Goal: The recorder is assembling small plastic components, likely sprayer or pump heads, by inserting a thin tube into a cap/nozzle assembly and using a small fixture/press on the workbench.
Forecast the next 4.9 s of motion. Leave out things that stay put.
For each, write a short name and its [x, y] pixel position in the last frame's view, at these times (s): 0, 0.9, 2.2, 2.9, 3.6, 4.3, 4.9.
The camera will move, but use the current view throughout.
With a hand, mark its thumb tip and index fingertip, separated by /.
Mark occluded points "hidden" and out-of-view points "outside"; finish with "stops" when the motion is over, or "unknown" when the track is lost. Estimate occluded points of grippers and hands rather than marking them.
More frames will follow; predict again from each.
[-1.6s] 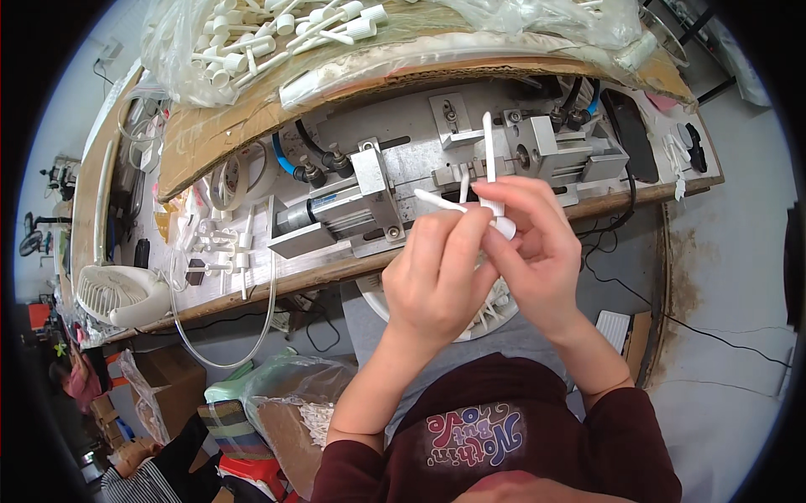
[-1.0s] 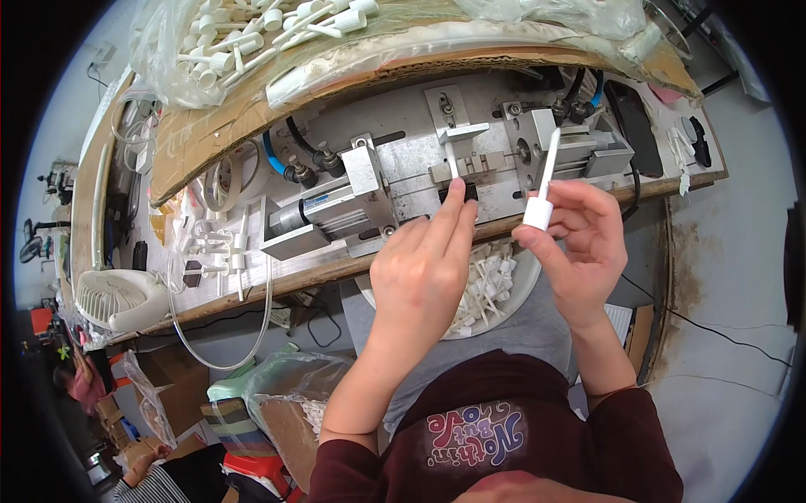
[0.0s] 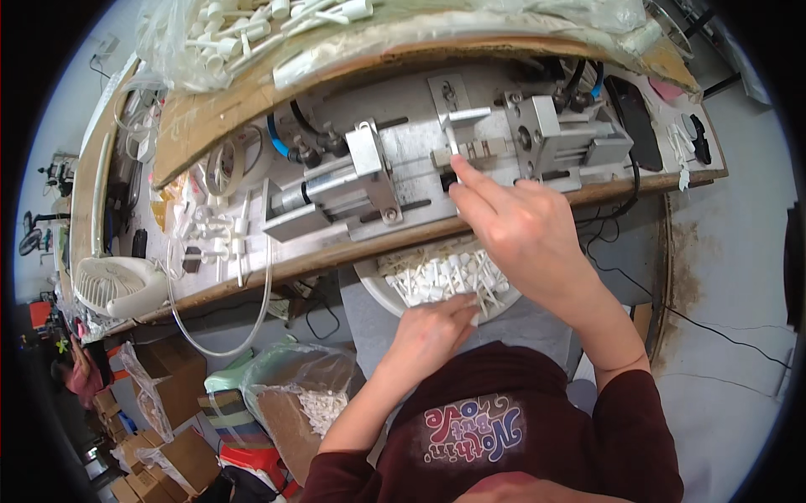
left hand: [471, 326]/[473, 305] [540, 386]/[537, 387] [526, 378]/[520, 374] [532, 361]/[528, 355] [532, 342]/[525, 338] [529, 353]/[526, 342] [540, 347]/[538, 337]
right hand: [480, 216]/[478, 201] [537, 385]/[532, 369] [512, 339]/[513, 312] [498, 329]/[497, 304] [490, 320]/[488, 297] [490, 323]/[489, 301] [491, 328]/[491, 307]

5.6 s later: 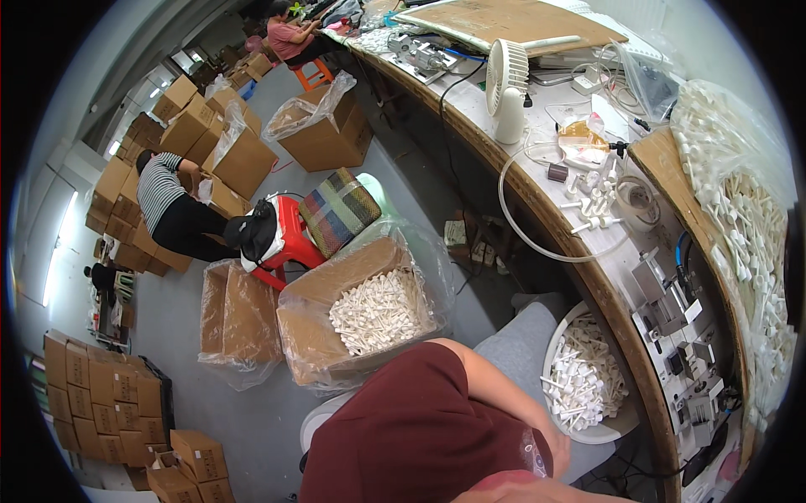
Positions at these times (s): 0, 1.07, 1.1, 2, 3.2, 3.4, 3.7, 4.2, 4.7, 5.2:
left hand: [541, 474]/[541, 470] [526, 463]/[527, 459] [525, 462]/[527, 459] [521, 463]/[524, 461] [522, 466]/[529, 463] [517, 466]/[527, 464] [533, 459]/[525, 450] [565, 438]/[568, 424] [564, 356]/[565, 347] [545, 336]/[550, 311]
right hand: [539, 434]/[552, 429] [534, 442]/[546, 440] [533, 442]/[545, 441] [531, 443]/[544, 442] [528, 445]/[545, 439] [528, 445]/[544, 439] [530, 446]/[544, 440] [530, 467]/[537, 454] [555, 427]/[565, 416] [557, 384]/[577, 362]

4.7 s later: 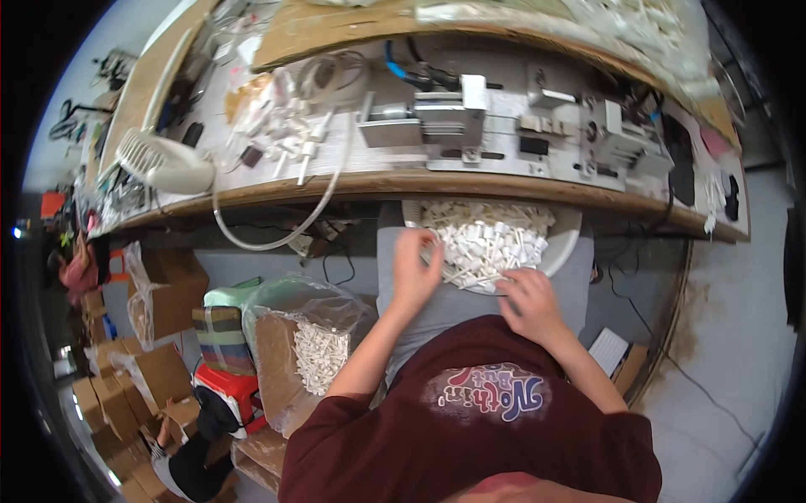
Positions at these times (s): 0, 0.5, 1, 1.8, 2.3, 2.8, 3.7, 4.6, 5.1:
bunch of white plastic nozzles: hidden hidden hidden outside outside [551, 186] [610, 203] [594, 190] [601, 206]
white plastic nozzle with long stem: hidden hidden hidden hidden hidden hidden [538, 131] [536, 163] hidden
white plastic nozzle with long stem: hidden hidden hidden hidden hidden hidden hidden [582, 203] [537, 130]
left hand: [442, 247]/[433, 240] [422, 239]/[402, 217] [414, 247]/[397, 216] [470, 266]/[469, 237] [478, 264]/[490, 239] [516, 173]/[527, 140] [535, 183]/[543, 159] [554, 237]/[577, 213] [530, 177]/[539, 159]
right hand: [507, 300]/[503, 285] [475, 258]/[466, 228] [479, 238]/[483, 216] outside outside [554, 200]/[552, 180] [612, 191]/[596, 191] [598, 181]/[582, 183] [600, 193]/[576, 192]

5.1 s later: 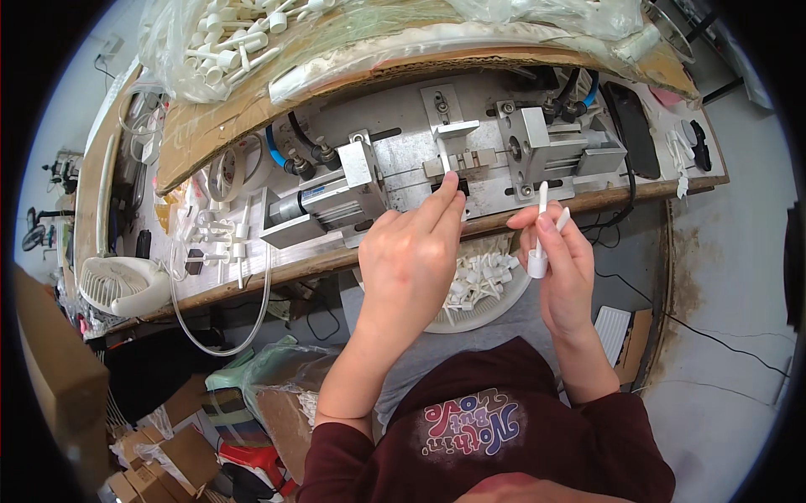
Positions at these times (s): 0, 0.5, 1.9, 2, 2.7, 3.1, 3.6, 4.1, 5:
white plastic nozzle with long stem: [447, 169] [449, 187] hidden hidden hidden hidden hidden hidden hidden
white plastic nozzle with long stem: hidden hidden [404, 207] [397, 208] [449, 239] [448, 226] [453, 195] [448, 159] hidden
left hand: [454, 223]/[458, 201] [499, 288]/[515, 253] [430, 265]/[410, 227] [425, 264]/[405, 228] [447, 291]/[447, 263] [450, 277]/[451, 252] [460, 242]/[458, 212] [460, 224]/[459, 197] [506, 169]/[466, 99]
right hand: [539, 219]/[511, 225] [525, 224]/[512, 226] [421, 66]/[414, 53] [400, 34]/[403, 14] outside outside [436, 14]/outside outside outside

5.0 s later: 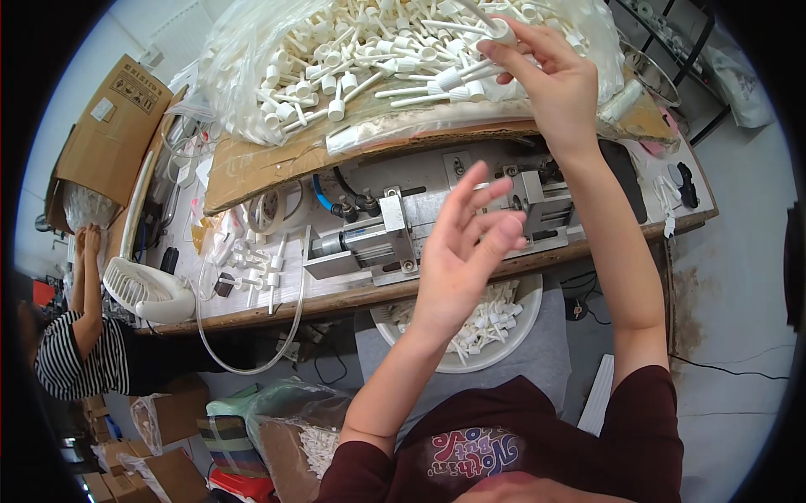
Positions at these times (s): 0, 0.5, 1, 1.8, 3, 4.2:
bunch of white plastic nozzles: [485, 28] [447, 243] [447, 297] [424, 310] [421, 311] hidden
white plastic nozzle with long stem: hidden [464, 218] [479, 249] [461, 220] hidden hidden
white plastic nozzle with long stem: hidden hidden hidden [434, 303] [460, 220] hidden
white plastic nozzle with long stem: hidden hidden hidden hidden [423, 301] [464, 232]
left hand: [505, 219]/[477, 166] [439, 217]/[438, 184] [426, 260]/[443, 235] [394, 277]/[428, 256] [386, 280]/[441, 263] [446, 304]/[431, 258]
right hand: [490, 58]/[483, 23] [469, 262]/[460, 222] [486, 286]/[483, 263] [485, 271]/[474, 252] [474, 271]/[468, 251] [480, 276]/[475, 255]

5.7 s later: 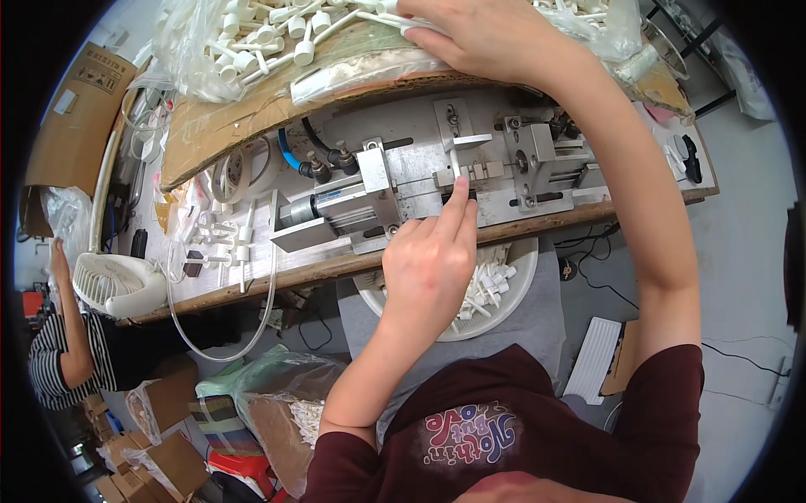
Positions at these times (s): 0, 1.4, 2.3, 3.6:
bunch of white plastic nozzles: [403, 21] [492, 229] [543, 227] [538, 260]
white plastic nozzle with long stem: hidden [469, 215] [457, 186] hidden
white plastic nozzle with long stem: hidden hidden [535, 221] [458, 186]
left hand: [463, 233]/[465, 208] [493, 272]/[481, 225] [463, 237]/[467, 214] [467, 237]/[470, 212]
right hand: [419, 32]/[420, 18] [506, 206]/[476, 211] [545, 241]/[534, 221] [549, 246]/[517, 232]

